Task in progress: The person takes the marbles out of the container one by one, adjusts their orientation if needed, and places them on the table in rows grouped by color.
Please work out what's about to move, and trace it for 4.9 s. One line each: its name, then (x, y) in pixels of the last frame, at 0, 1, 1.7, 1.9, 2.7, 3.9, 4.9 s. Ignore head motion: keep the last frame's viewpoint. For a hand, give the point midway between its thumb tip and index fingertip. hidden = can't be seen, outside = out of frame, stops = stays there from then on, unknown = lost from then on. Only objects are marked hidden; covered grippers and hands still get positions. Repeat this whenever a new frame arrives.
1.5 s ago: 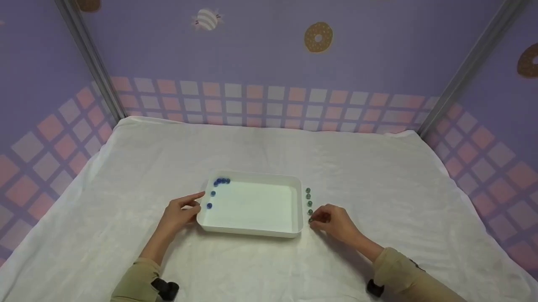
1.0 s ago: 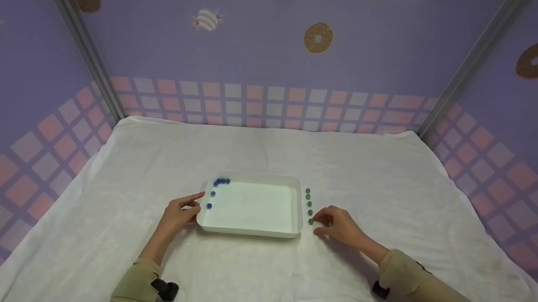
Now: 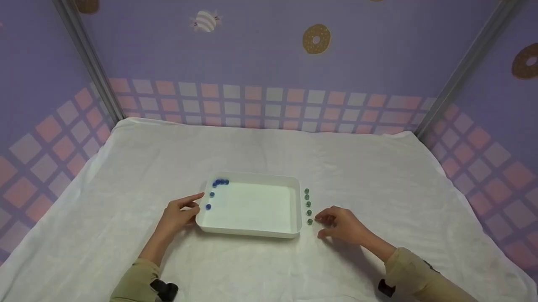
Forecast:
right hand: (313, 224) (321, 203) (309, 190) (300, 183) (275, 163) (223, 174) (206, 197)

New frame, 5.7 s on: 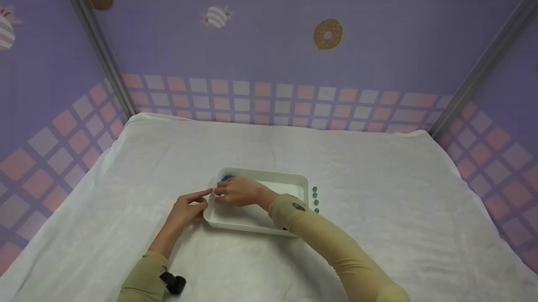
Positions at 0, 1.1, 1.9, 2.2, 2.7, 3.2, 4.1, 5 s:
blue glass marble: (218, 200) (231, 185) (241, 170) (249, 167) (282, 163) (307, 173) (325, 186) (326, 188)
right hand: (217, 195) (228, 181) (239, 167) (247, 165) (279, 161) (304, 171) (321, 183) (323, 186)

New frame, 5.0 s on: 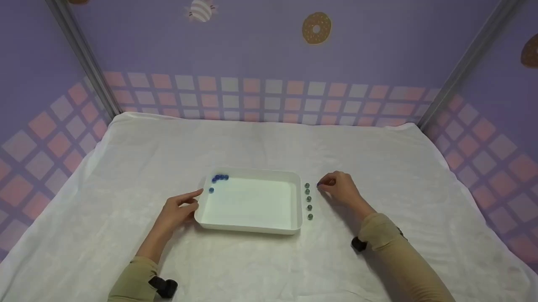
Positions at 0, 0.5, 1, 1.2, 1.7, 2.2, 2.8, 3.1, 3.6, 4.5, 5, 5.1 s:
right hand: (315, 182) (315, 182) (316, 183) (316, 183) (316, 185) (315, 184) (316, 183) (316, 183) (315, 180) (307, 164) (290, 149) (285, 146)

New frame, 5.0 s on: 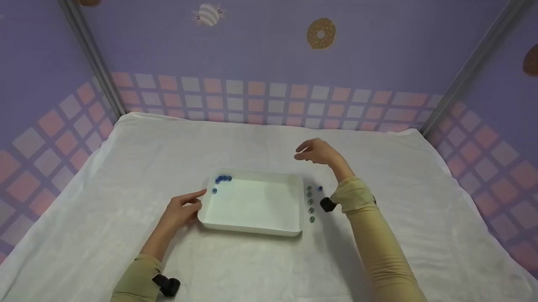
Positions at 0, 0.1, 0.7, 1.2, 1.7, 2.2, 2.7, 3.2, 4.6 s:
light blue glass marble: (214, 190) (214, 190) (214, 190) (214, 190) (214, 190) (214, 190) (215, 190) (219, 191) (278, 159)
right hand: (293, 151) (288, 148) (243, 142) (220, 159) (215, 173) (214, 183) (212, 187) (217, 188) (274, 157)

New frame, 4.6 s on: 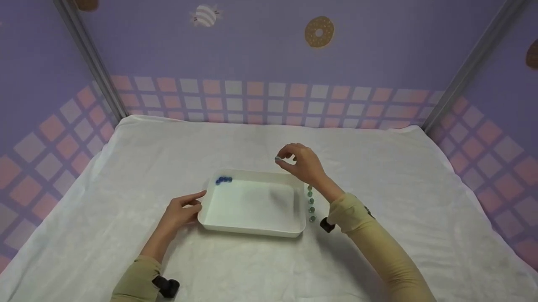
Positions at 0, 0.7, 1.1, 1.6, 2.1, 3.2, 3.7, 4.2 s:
light blue glass marble: (277, 159) (292, 164) (306, 168) (317, 176) (320, 186) (321, 194) stops
right hand: (274, 157) (289, 161) (303, 165) (313, 174) (318, 182) (318, 191) stops

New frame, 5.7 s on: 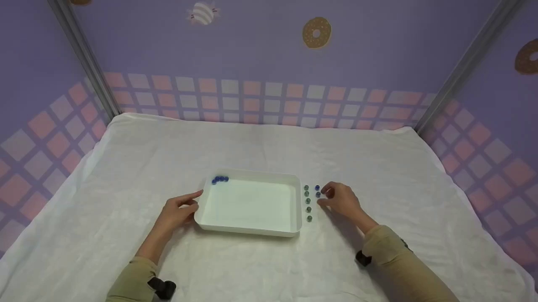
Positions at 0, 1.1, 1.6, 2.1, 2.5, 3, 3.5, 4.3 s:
right hand: (317, 194) (317, 194) (320, 180) (319, 165) (312, 161) (286, 148) (262, 142) (239, 145)

